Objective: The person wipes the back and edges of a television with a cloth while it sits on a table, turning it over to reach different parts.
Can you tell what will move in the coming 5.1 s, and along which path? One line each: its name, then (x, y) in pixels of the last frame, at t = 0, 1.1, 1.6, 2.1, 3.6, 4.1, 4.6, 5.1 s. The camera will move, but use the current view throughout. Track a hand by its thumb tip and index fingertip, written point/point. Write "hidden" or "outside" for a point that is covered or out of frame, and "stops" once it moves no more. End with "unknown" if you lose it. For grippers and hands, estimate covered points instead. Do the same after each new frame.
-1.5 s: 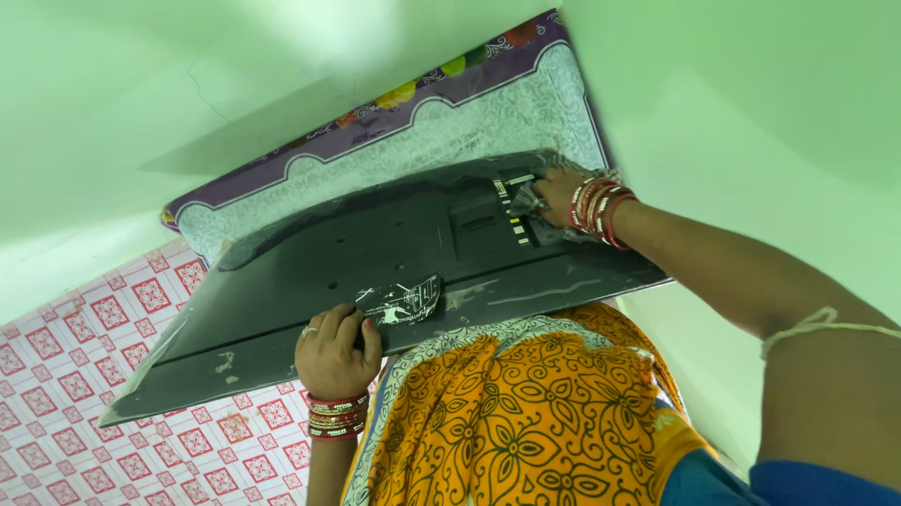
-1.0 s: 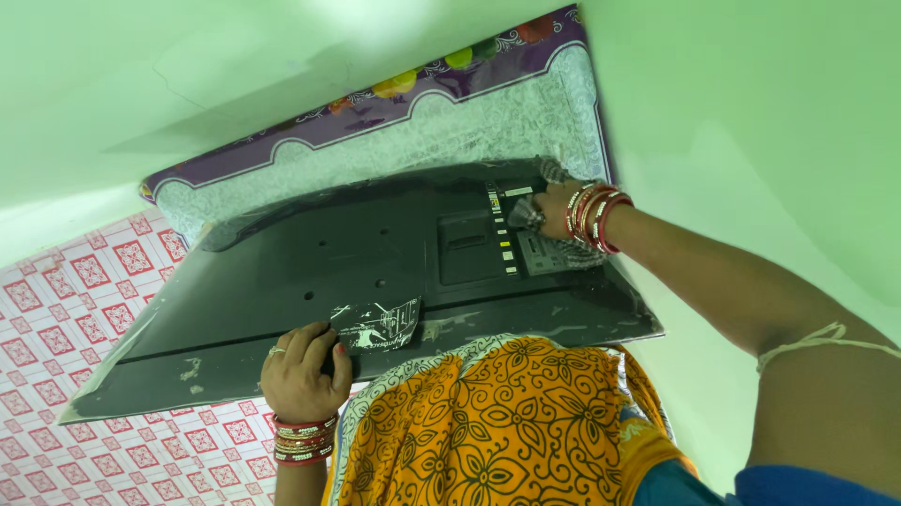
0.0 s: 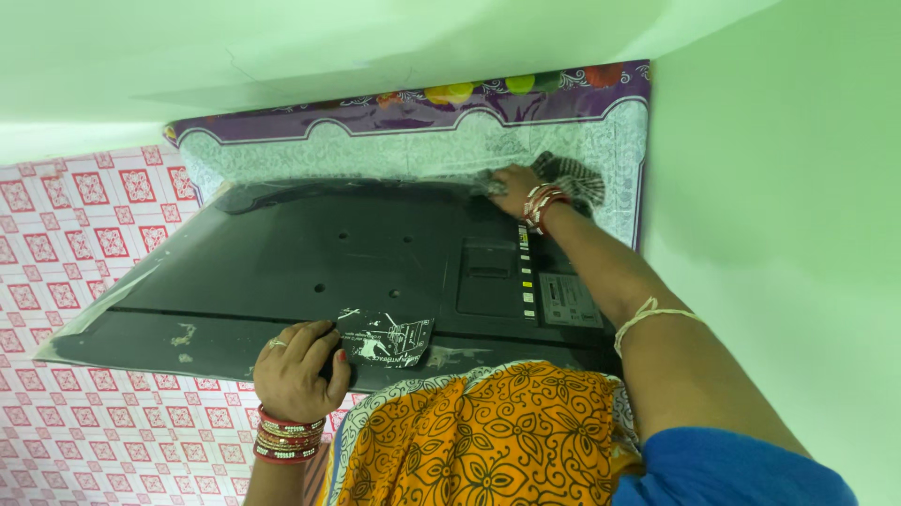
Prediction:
black flat-screen television: (383, 281) (370, 295) (372, 293) (348, 300) (452, 301) (472, 290) (481, 315) (470, 308)
grey checkered cloth: (566, 180) (478, 189) (441, 189) (422, 261) (617, 311) (619, 321) (598, 241) (449, 197)
left hand: (339, 346)/(335, 335) (341, 349)/(332, 342) (341, 347)/(333, 340) (352, 350)/(333, 324) (594, 354)/(624, 316) (568, 352)/(604, 320) (581, 253)/(592, 222) (457, 204)/(470, 174)
right hand: (492, 199)/(495, 176) (465, 197)/(477, 172) (437, 205)/(445, 181) (400, 246)/(414, 233) (646, 397)/(646, 385) (670, 404)/(712, 401) (658, 399)/(683, 380) (653, 393)/(657, 376)

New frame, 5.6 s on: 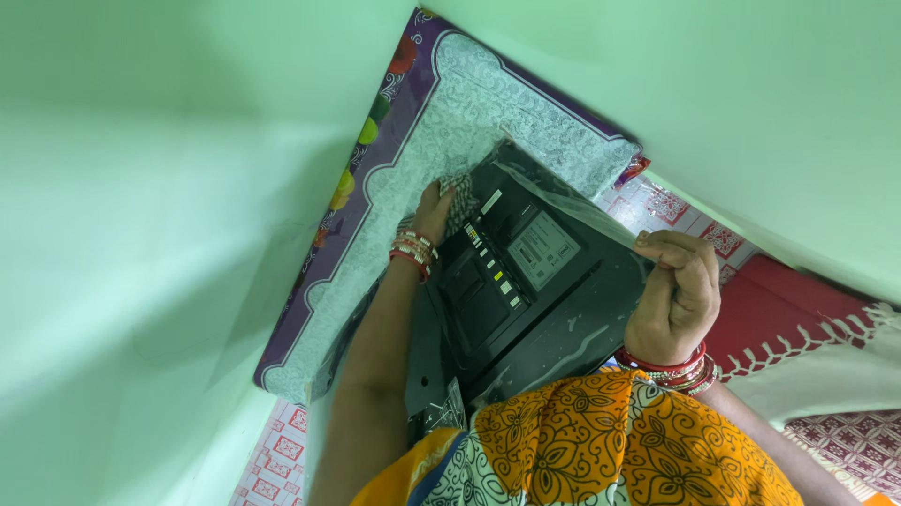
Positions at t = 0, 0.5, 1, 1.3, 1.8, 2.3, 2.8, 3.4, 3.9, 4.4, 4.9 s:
black flat-screen television: (436, 363) (432, 353) (429, 353) (435, 354) (452, 352) (441, 356) (444, 354) (450, 368) (436, 369) (437, 368) (429, 369)
grey checkered cloth: (450, 200) (443, 192) (481, 199) (501, 169) (489, 174) (525, 203) (559, 238) (560, 238) (544, 313) (574, 296) (599, 217)
left hand: (452, 196)/(436, 184) (454, 200)/(435, 187) (484, 212)/(477, 188) (500, 189)/(507, 161) (497, 183)/(487, 164) (527, 208)/(512, 187) (568, 265)/(554, 234) (565, 246)/(554, 215) (548, 354)/(555, 314) (570, 341)/(584, 302) (595, 254)/(604, 212)
right hand: (667, 261)/(646, 251) (668, 259)/(643, 257) (662, 259)/(642, 255) (663, 262)/(642, 256) (662, 259)/(642, 255) (665, 258)/(642, 250) (667, 264)/(645, 253) (676, 275)/(668, 254) (719, 285)/(717, 242) (719, 286)/(714, 240) (702, 278)/(709, 236)

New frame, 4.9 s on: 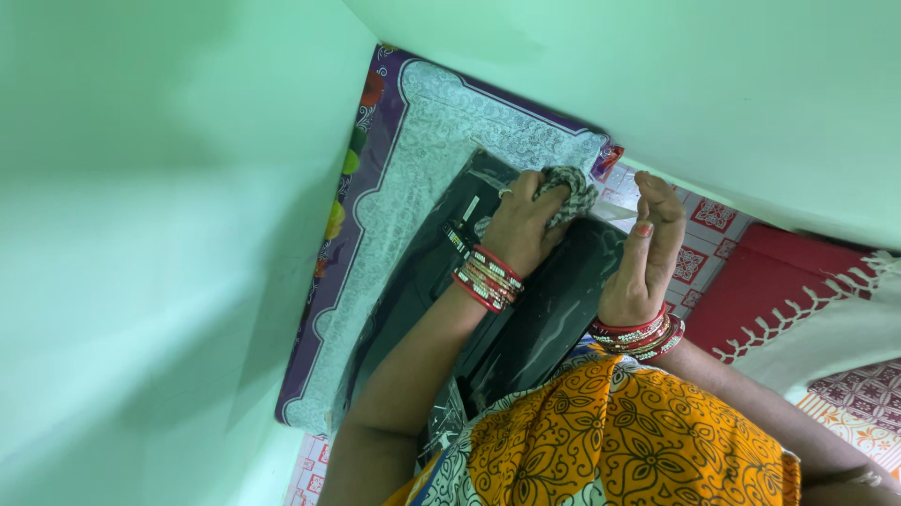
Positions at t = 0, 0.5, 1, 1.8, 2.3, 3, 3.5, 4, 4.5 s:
black flat-screen television: (422, 340) (417, 346) (419, 341) (409, 340) (412, 345) (402, 345) (402, 338) (401, 346) (402, 355)
grey checkered cloth: (563, 194) (544, 285) (547, 248) (490, 320) (554, 275) (478, 305) (438, 347) (466, 317) (457, 286)
left hand: (567, 228)/(566, 189) (558, 321)/(555, 281) (556, 291)/(553, 255) (498, 359)/(497, 328) (563, 323)/(568, 290) (491, 346)/(492, 308) (449, 381)/(448, 347) (476, 351)/(472, 317) (469, 314)/(463, 287)
right hand: (647, 223)/(647, 186) (652, 224)/(654, 184) (649, 219)/(651, 179) (632, 197)/(626, 167) (633, 205)/(626, 170) (639, 192)/(634, 173) (634, 191)/(627, 172) stops

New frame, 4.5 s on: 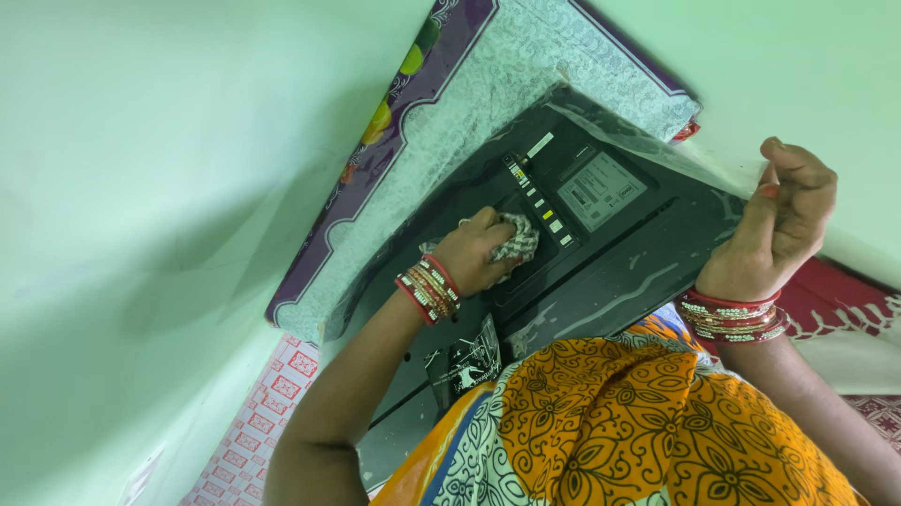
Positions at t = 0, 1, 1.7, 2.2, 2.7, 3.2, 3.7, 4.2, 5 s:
black flat-screen television: (443, 302) (448, 303) (444, 299) (435, 293) (440, 289) stops
grey checkered cloth: (507, 239) (465, 276) (456, 265) (460, 192) (441, 195) (482, 194) (496, 166) (486, 143) (459, 192)
left hand: (514, 272)/(512, 242) (467, 291)/(461, 263) (462, 280)/(454, 251) (466, 200)/(453, 180) (446, 203)/(434, 183) (485, 207)/(478, 182) (501, 178)/(494, 157) (497, 154)/(483, 136) (470, 199)/(455, 181)
right hand: (771, 189)/(776, 158) (764, 196)/(762, 167) (767, 198)/(763, 171) (773, 195)/(772, 162) (771, 201)/(766, 164) (763, 208)/(752, 167) (765, 204)/(761, 168) stops

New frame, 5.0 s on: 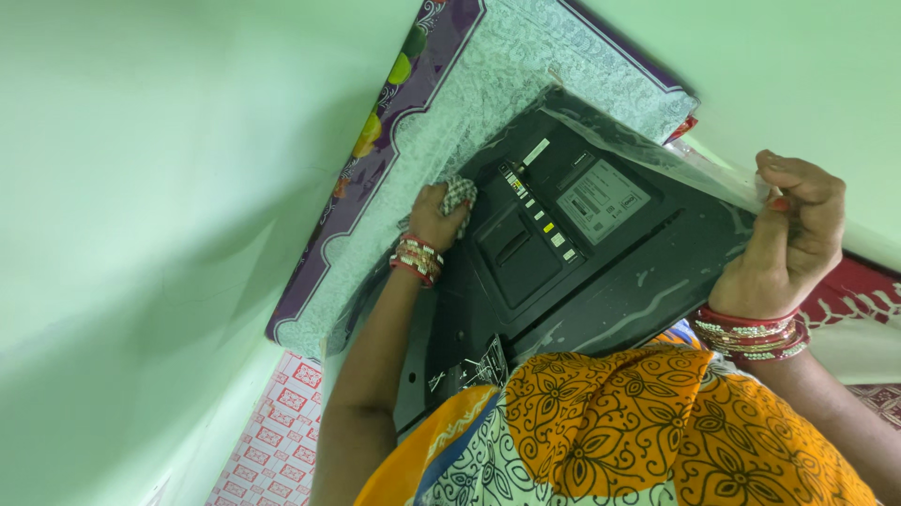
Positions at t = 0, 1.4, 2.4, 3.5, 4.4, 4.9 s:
black flat-screen television: (448, 306) (447, 317) (447, 298) (446, 321) (447, 281) (397, 403)
grey checkered cloth: (455, 200) (498, 266) (566, 191) (573, 235) (423, 418) (411, 385)
left hand: (467, 206)/(450, 188) (513, 294)/(509, 265) (581, 221)/(580, 192) (580, 272)/(577, 227) (455, 443)/(437, 422) (474, 392)/(446, 391)
right hand: (777, 213)/(776, 174) (773, 207)/(772, 170) (766, 213)/(757, 184) (793, 167)/(782, 150) (811, 35)/(803, 8) unknown

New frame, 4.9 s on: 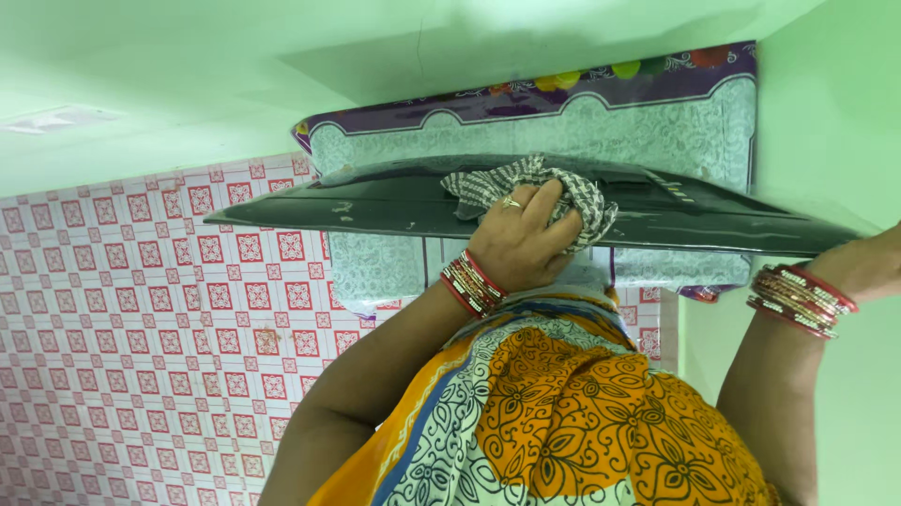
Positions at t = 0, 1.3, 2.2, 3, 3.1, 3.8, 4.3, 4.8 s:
black flat-screen television: (514, 200) (469, 203) (512, 209) (519, 198) (518, 200) (518, 204) (513, 208) (521, 208)
grey checkered cloth: (542, 197) (331, 191) (456, 205) (497, 189) (510, 179) (402, 162) (497, 176) (496, 205)
left hand: (566, 247)/(574, 217) (367, 226)/(346, 196) (474, 241)/(477, 220) (494, 219)/(504, 201) (512, 202)/(520, 185) (407, 174)/(401, 163) (491, 201)/(503, 182) (475, 243)/(493, 231)

